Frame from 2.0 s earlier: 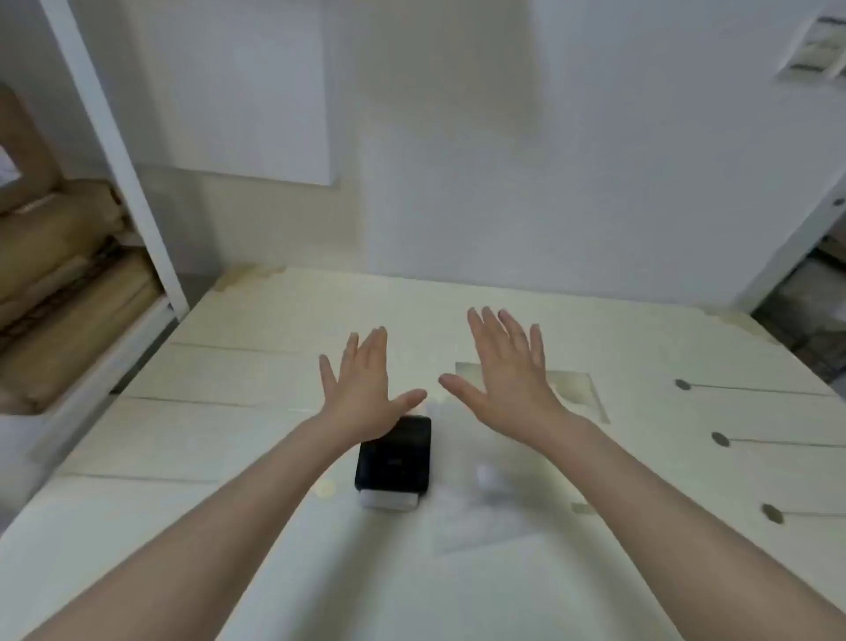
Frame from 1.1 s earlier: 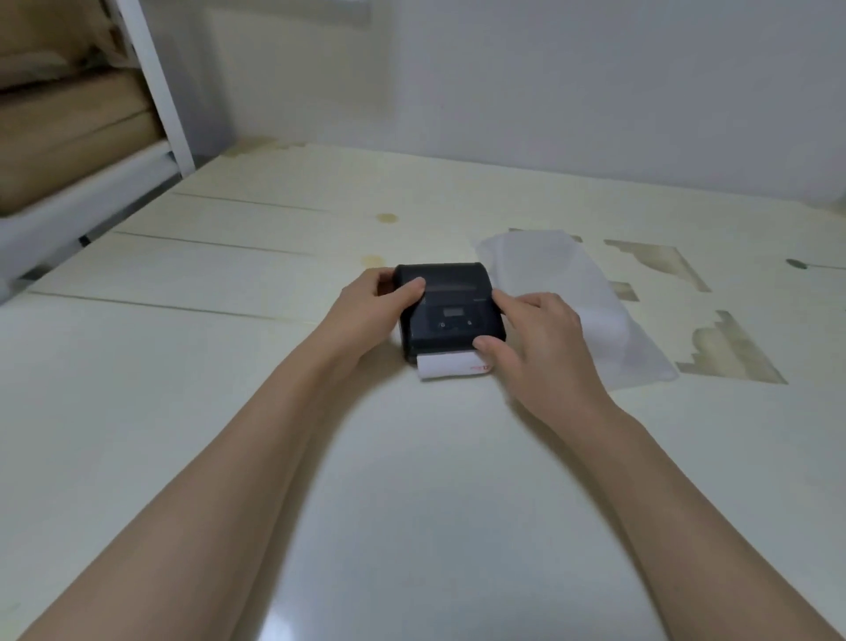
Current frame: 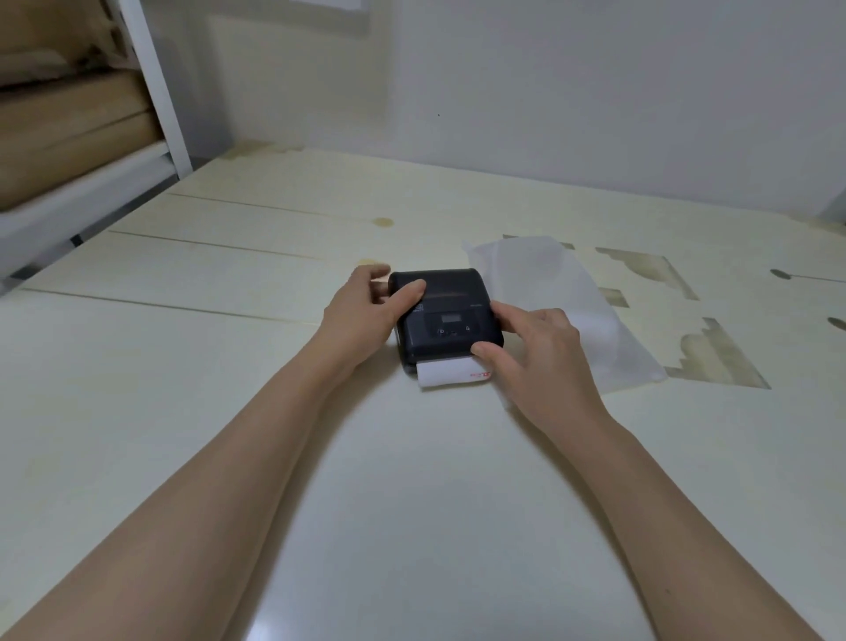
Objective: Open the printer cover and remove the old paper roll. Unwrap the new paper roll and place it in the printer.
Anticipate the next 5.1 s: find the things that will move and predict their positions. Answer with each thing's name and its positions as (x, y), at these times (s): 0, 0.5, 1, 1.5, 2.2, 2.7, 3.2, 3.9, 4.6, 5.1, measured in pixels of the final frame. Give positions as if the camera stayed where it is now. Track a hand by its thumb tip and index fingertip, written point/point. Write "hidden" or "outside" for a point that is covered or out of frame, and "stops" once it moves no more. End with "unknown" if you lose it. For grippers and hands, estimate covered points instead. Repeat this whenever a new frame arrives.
black portable printer: (446, 317) (447, 317) (446, 310) (441, 284) (450, 289) (434, 292) stops
old white paper roll remnant: (452, 373) (452, 373) (452, 373) (440, 339) (467, 322) (685, 357) (740, 368) stops
translucent plastic bag: (560, 309) (560, 309) (560, 309) (560, 309) (560, 309) (560, 309) (572, 300) (588, 306) (633, 355) (655, 321)
left hand: (424, 278)/(396, 267) (424, 303)/(399, 234) (438, 291)/(410, 246) (405, 172)/(413, 258) (465, 225)/(386, 180) (631, 393)/(629, 350) (573, 339)/(582, 351) (669, 339)/(660, 332) (605, 306)/(578, 296) (642, 277)/(637, 252)
right hand: (478, 341)/(480, 302) (499, 321)/(521, 274) (492, 327)/(518, 279) (465, 377)/(449, 318) (491, 328)/(477, 320) (683, 381)/(684, 366) (667, 371)/(665, 348) (667, 359)/(658, 360) (737, 338)/(724, 333) (683, 346)/(676, 358)

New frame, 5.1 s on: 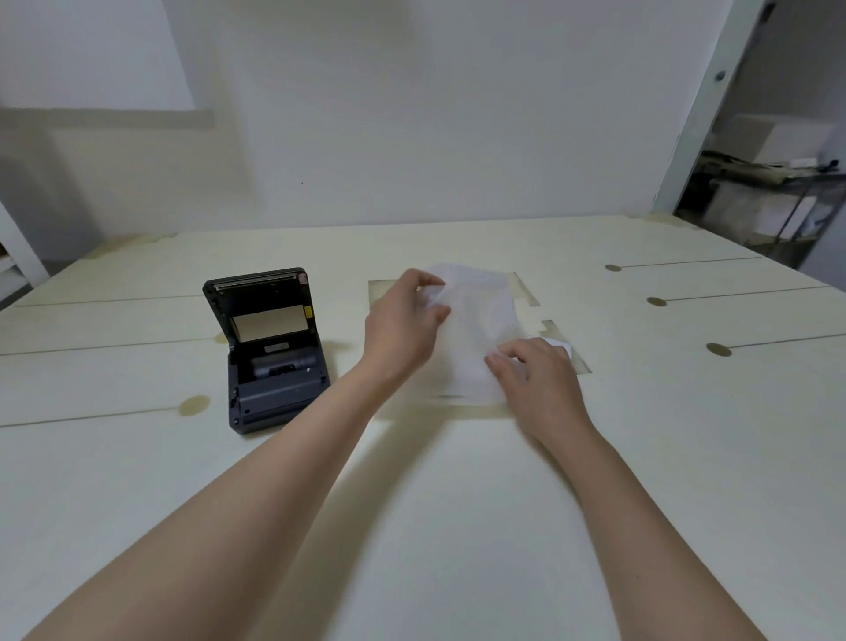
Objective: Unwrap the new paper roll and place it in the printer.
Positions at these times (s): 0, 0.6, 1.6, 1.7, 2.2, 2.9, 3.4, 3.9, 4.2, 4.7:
translucent plastic bag: (460, 337) (462, 336) (419, 334) stops
new white paper roll: hidden (473, 384) (457, 323) (438, 320) (382, 340) (377, 355) (365, 358) (373, 371) stops
left hand: (440, 302)/(435, 281) (468, 404)/(465, 354) (389, 353)/(408, 299) (382, 326)/(394, 287) (363, 337)/(363, 305) (365, 346)/(370, 334) (347, 338)/(362, 337) (363, 344)/(372, 348) (359, 343)/(370, 349) (356, 352)/(361, 351)
right hand: (492, 354)/(493, 365) (498, 347)/(492, 339) (480, 306)/(444, 321) (458, 300)/(422, 316) (416, 318)/(396, 329) (391, 348)/(381, 351) (392, 347)/(381, 345) (385, 358)/(373, 367) (383, 359)/(370, 368) (452, 355)/(458, 362)

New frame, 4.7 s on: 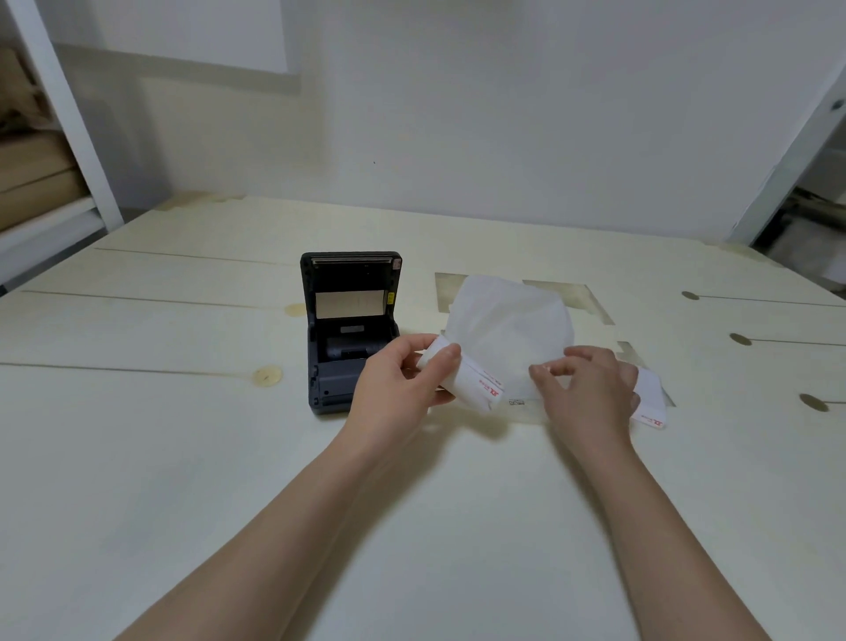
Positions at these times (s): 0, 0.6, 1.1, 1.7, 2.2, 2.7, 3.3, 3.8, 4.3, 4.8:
new white paper roll: (463, 373) (461, 368) (356, 332) (347, 321) (346, 344) (346, 345) (351, 346) (350, 361) (344, 370) (349, 373)
left hand: (449, 350)/(448, 348) (446, 344)/(447, 337) (341, 334)/(339, 290) (347, 334)/(334, 305) (349, 348)/(340, 324) (362, 400)/(348, 309) (357, 392)/(350, 320) (327, 391)/(349, 335) (346, 402)/(354, 354) (339, 393)/(309, 300)
right hand: (536, 366)/(538, 374) (540, 353)/(568, 337) (383, 353)/(378, 304) (372, 333)/(360, 299) (380, 342)/(367, 335) (376, 324)/(369, 331) (381, 346)/(377, 341) (391, 386)/(387, 404) (367, 399)/(376, 419) (386, 272)/(380, 247)

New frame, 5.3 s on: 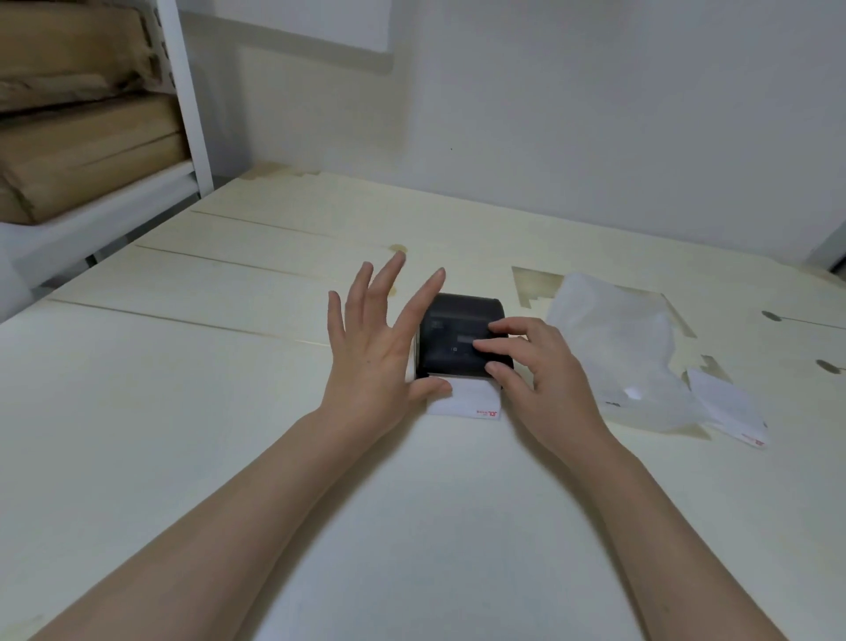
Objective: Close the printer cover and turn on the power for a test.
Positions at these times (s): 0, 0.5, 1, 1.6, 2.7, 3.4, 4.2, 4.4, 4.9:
black portable printer: (463, 337) (463, 339) (465, 351) (471, 291) (446, 298) (498, 337) (464, 328) stops
new white paper roll: (464, 398) (465, 398) (441, 415) (406, 267) (401, 242) (474, 407) (461, 394) stops
left hand: (451, 388)/(435, 274) (448, 344)/(457, 328) (425, 352)/(421, 325) (426, 310)/(434, 296) (383, 269)/(391, 257) (467, 348)/(438, 295) (446, 345)/(427, 297) stops
right hand: (494, 362)/(477, 342) (504, 334)/(493, 315) (481, 297)/(503, 317) (514, 315)/(493, 291) (498, 308)/(492, 285) (553, 302)/(516, 303) (509, 325)/(485, 310) stops

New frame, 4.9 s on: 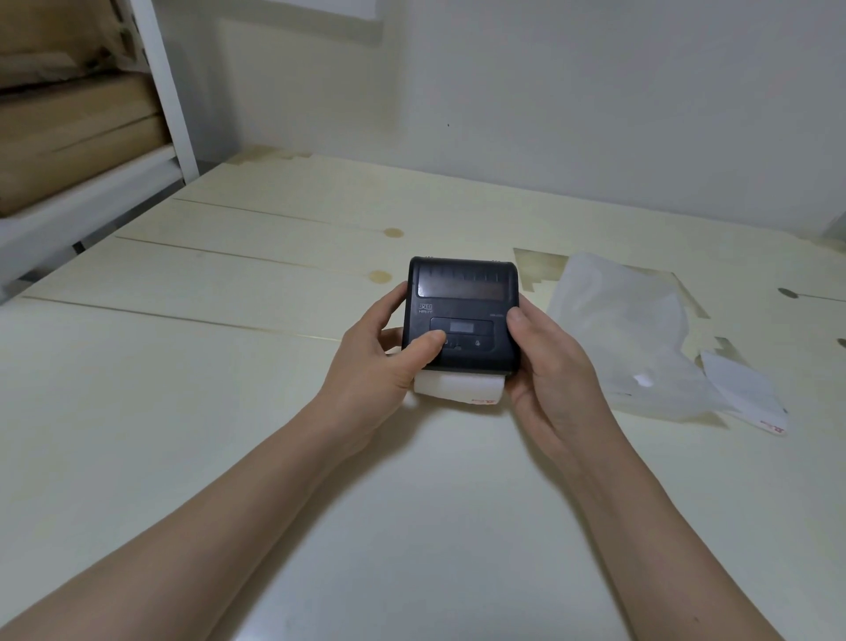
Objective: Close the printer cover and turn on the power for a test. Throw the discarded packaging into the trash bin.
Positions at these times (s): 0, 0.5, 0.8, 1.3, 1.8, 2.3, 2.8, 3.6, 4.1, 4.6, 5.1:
black portable printer: (461, 316) (461, 316) (460, 315) (460, 315) (471, 306) (472, 304) (472, 304) (426, 281) (422, 294) (414, 307) (407, 306)
new white paper roll: (459, 386) (459, 386) (459, 386) (459, 386) (468, 379) (469, 378) (469, 378) (440, 356) (434, 375) (414, 392) (395, 385)
left hand: (444, 337)/(421, 279) (443, 337)/(420, 279) (442, 337)/(419, 276) (443, 335)/(420, 273) (446, 333)/(423, 264) (447, 333)/(422, 258) (446, 334)/(422, 258) (411, 306)/(374, 262) (407, 302)/(376, 266) (394, 308)/(383, 276) (540, 335)/(541, 292)
right hand: (506, 313)/(482, 290) (504, 315)/(485, 290) (503, 315)/(484, 289) (501, 316)/(488, 287) (489, 336)/(491, 278) (490, 338)/(493, 275) (489, 341)/(493, 278) (514, 303)/(511, 283) (504, 306)/(513, 286) (492, 311)/(499, 295) (671, 341)/(656, 316)

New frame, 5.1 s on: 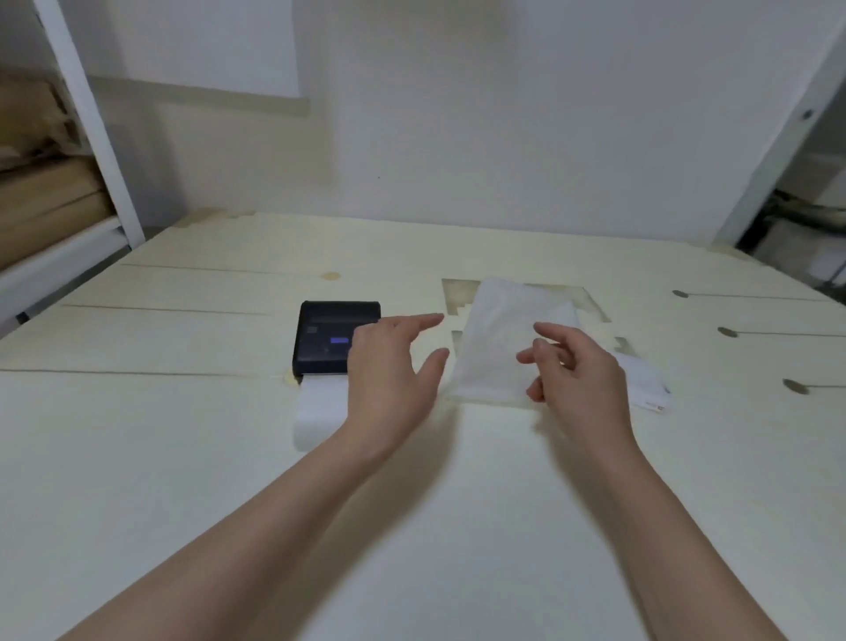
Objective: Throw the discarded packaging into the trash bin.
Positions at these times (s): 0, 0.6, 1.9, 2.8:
old white paper roll remnant: (642, 382) (624, 378) (698, 519) outside
translucent plastic bag: (516, 341) (516, 341) (642, 537) outside
left hand: (440, 348)/(440, 312) (515, 389)/(515, 361) (641, 427)/(623, 379) outside
right hand: (545, 341)/(533, 322) (625, 391)/(683, 362) (786, 556)/(768, 483) outside

